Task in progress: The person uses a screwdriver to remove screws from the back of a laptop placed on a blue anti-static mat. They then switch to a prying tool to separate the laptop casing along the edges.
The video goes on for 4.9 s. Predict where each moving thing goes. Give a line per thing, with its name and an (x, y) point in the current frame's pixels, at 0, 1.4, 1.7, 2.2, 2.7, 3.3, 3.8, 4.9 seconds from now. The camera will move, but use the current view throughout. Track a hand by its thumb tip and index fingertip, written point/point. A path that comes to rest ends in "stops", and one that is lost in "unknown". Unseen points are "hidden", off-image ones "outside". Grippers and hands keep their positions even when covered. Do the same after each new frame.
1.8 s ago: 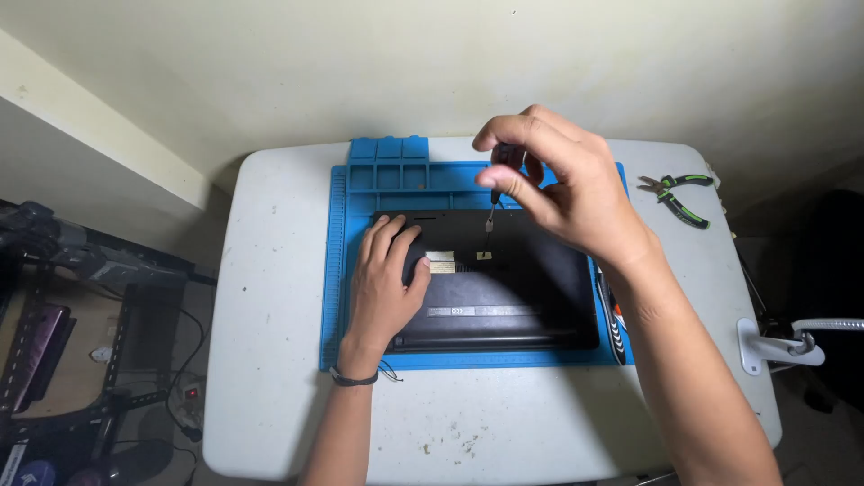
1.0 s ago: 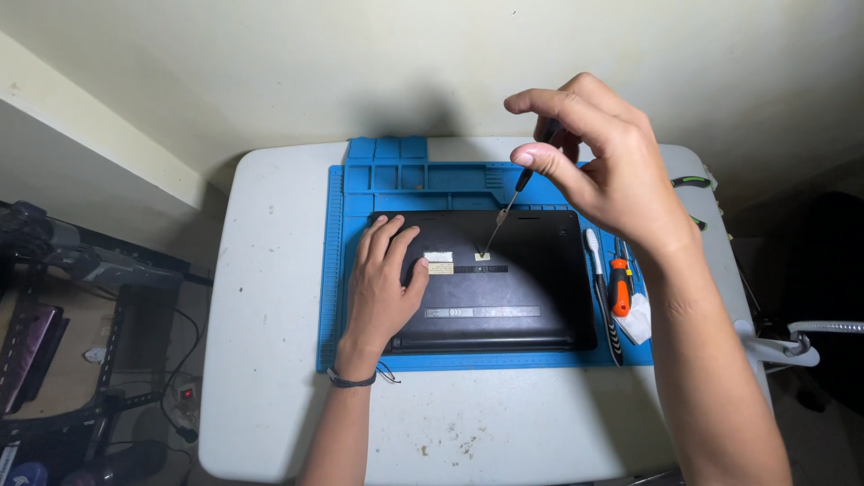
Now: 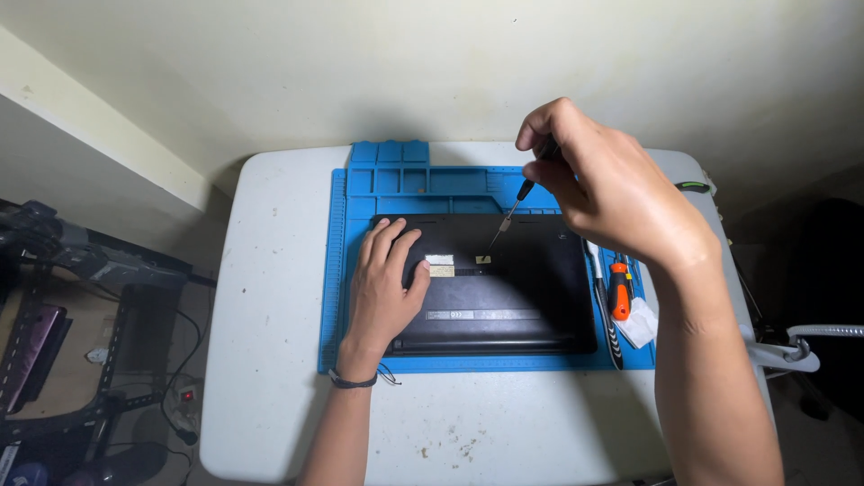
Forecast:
black precision screwdriver with blue cap: (524, 190) (529, 188) (529, 186) (533, 189) (543, 193) (544, 194) (547, 199) (567, 200)
left hand: (422, 261)/(419, 233) (422, 263)/(417, 233) (423, 262)/(418, 233) (423, 262)/(418, 234) (423, 261)/(418, 233) (423, 262)/(419, 233) (457, 264)/(457, 235) (473, 269)/(477, 247)
right hand: (545, 172)/(535, 150) (540, 176)/(531, 138) (545, 171)/(525, 136) (532, 169)/(552, 145) (550, 173)/(565, 151) (547, 173)/(564, 148) (567, 188)/(573, 159) (587, 177)/(610, 145)

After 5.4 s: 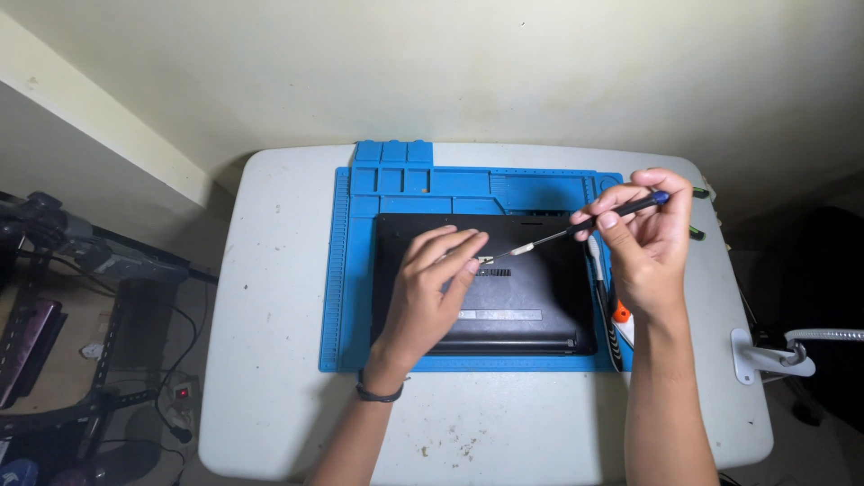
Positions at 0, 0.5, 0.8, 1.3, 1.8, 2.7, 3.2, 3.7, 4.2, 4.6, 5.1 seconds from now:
black precision screwdriver with blue cap: (578, 227) (589, 228) (674, 206) (664, 193) (646, 162) (641, 151) (637, 145) (636, 147) (637, 138) stops
left hand: (476, 261)/(487, 236) (499, 268)/(496, 227) (491, 287)/(485, 252) stops
right hand: (604, 212)/(642, 176) (617, 212)/(665, 172) (720, 180)/(770, 156) (699, 166)/(741, 140) (669, 126)/(687, 100) (671, 118)/(659, 109) (666, 102)/(670, 78) (660, 105)/(661, 78) (663, 103)/(660, 66) (661, 101)/(661, 61) (682, 92)/(670, 61)

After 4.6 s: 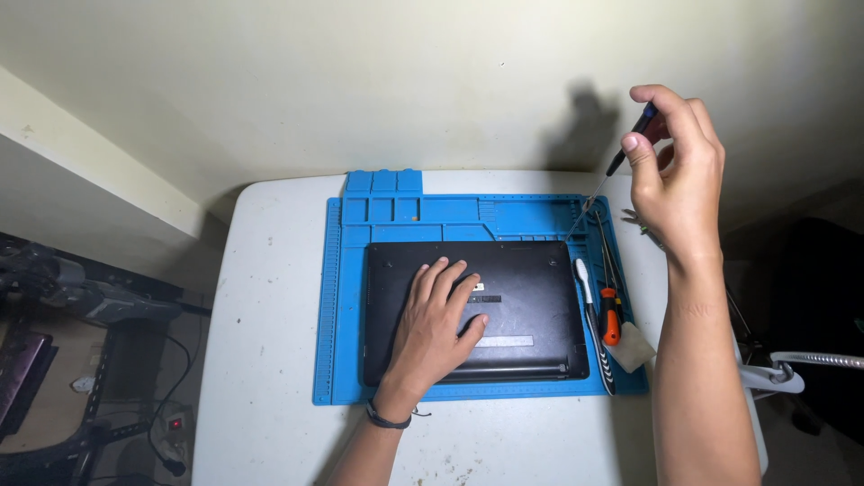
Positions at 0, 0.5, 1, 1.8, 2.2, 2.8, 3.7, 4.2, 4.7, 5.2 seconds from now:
black precision screwdriver with blue cap: (613, 167) (616, 168) (621, 171) (617, 175) (620, 176) (620, 180) (607, 214) (583, 239) (538, 267) (511, 231)
left hand: (484, 314)/(477, 279) (484, 314)/(476, 278) (484, 314)/(476, 278) (484, 314)/(476, 279) (484, 314)/(477, 279) (484, 314)/(475, 279) (475, 304)/(472, 278) (457, 295)/(459, 288) (490, 300)/(486, 287) (453, 304)/(436, 279)
right hand: (635, 136)/(632, 100) (653, 130)/(641, 101) (648, 145)/(642, 105) (618, 146)/(641, 110) (645, 149)/(643, 109) (627, 151)/(646, 115) (654, 181)/(686, 154) (634, 212)/(661, 185) (569, 249)/(592, 221) (551, 213)/(577, 185)

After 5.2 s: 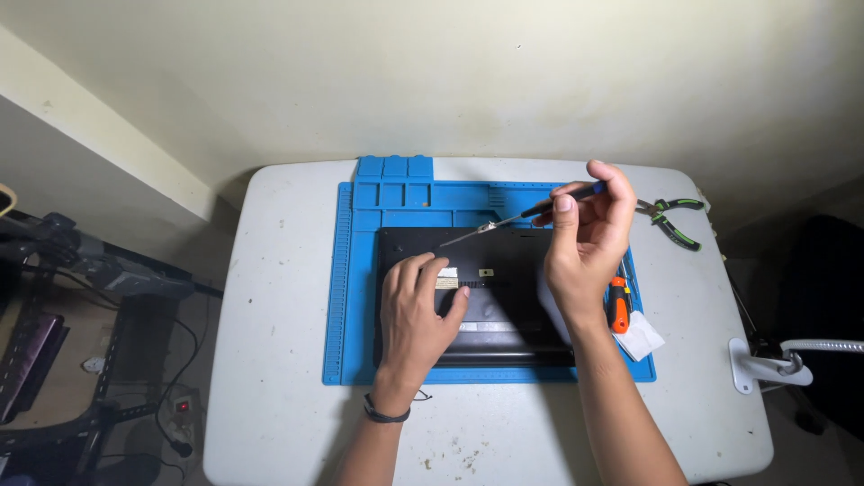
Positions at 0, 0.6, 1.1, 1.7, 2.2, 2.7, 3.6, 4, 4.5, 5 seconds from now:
black precision screwdriver with blue cap: (527, 213) (432, 182) (402, 165) (395, 146) (376, 145) (378, 150) (384, 148) (384, 150) (381, 152) (391, 151)
right hand: (567, 195)/(595, 166) (457, 160)/(463, 123) (419, 140)/(402, 99) (392, 111)/(383, 80) (356, 115)/(355, 72) (371, 120)/(354, 78) (371, 107)/(367, 77) (398, 117)/(368, 78) (371, 126)/(364, 81) (403, 119)/(379, 84)

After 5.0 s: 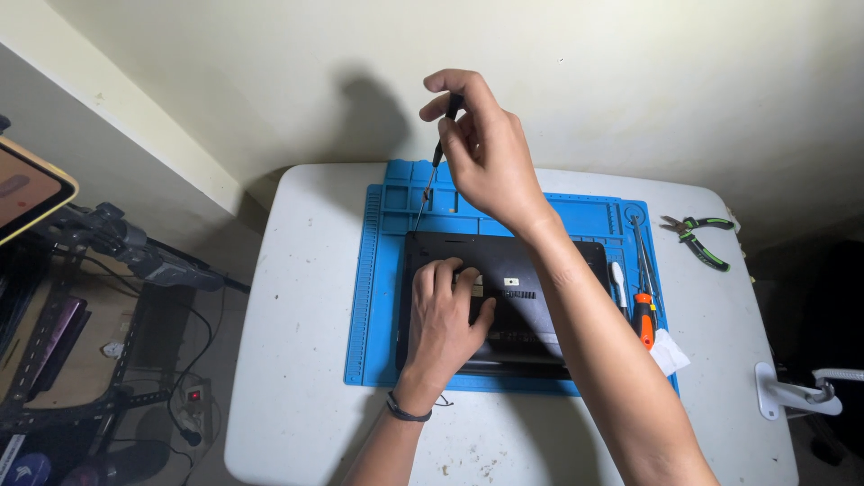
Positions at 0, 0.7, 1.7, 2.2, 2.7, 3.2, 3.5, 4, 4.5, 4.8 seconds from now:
black precision screwdriver with blue cap: (437, 158) (488, 160) (590, 257) (634, 266) (729, 321) (746, 363) (736, 371) (630, 316) (602, 296) (603, 289)
left hand: (490, 299)/(474, 275) (487, 299)/(475, 277) (527, 287)/(537, 267) (547, 353)/(537, 285) (540, 377)/(563, 341) (547, 364)/(551, 364) (546, 367)/(549, 364) (450, 290)/(422, 260) (444, 276)/(411, 255) (448, 271)/(420, 253)
right hand: (451, 127)/(432, 92) (515, 115)/(519, 94) (648, 230)/(661, 215) (705, 249)/(722, 236) (819, 310)/(848, 296) (847, 354)/outside (833, 361)/(850, 343) (714, 275)/(713, 260) (651, 256)/(647, 243) (654, 249)/(650, 236)

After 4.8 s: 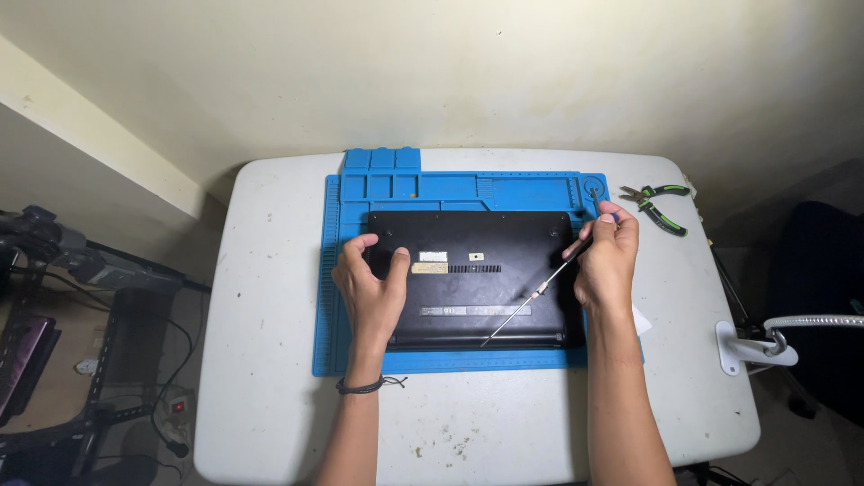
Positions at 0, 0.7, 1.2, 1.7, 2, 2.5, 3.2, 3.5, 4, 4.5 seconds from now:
black precision screwdriver with blue cap: (564, 263) (645, 284) (662, 317) (649, 326) (636, 322) (624, 314) (630, 285) (616, 280) (602, 274) (610, 275)
left hand: (404, 255)/(376, 239) (451, 291)/(423, 251) (465, 304)/(445, 267) (466, 304)/(445, 266) (466, 304)/(445, 266) (465, 303)/(444, 265) (465, 303)/(445, 265) (463, 303)/(445, 264) (470, 301)/(447, 256) (469, 300)/(447, 257)
right hand: (609, 219)/(605, 207) (732, 256)/(741, 245) (760, 301)/(755, 295) (729, 322)/(725, 315) (713, 312)/(702, 311) (712, 291)/(713, 306) (693, 272)/(677, 242) (656, 257)/(660, 224) (629, 238)/(642, 214) (652, 242)/(655, 219)

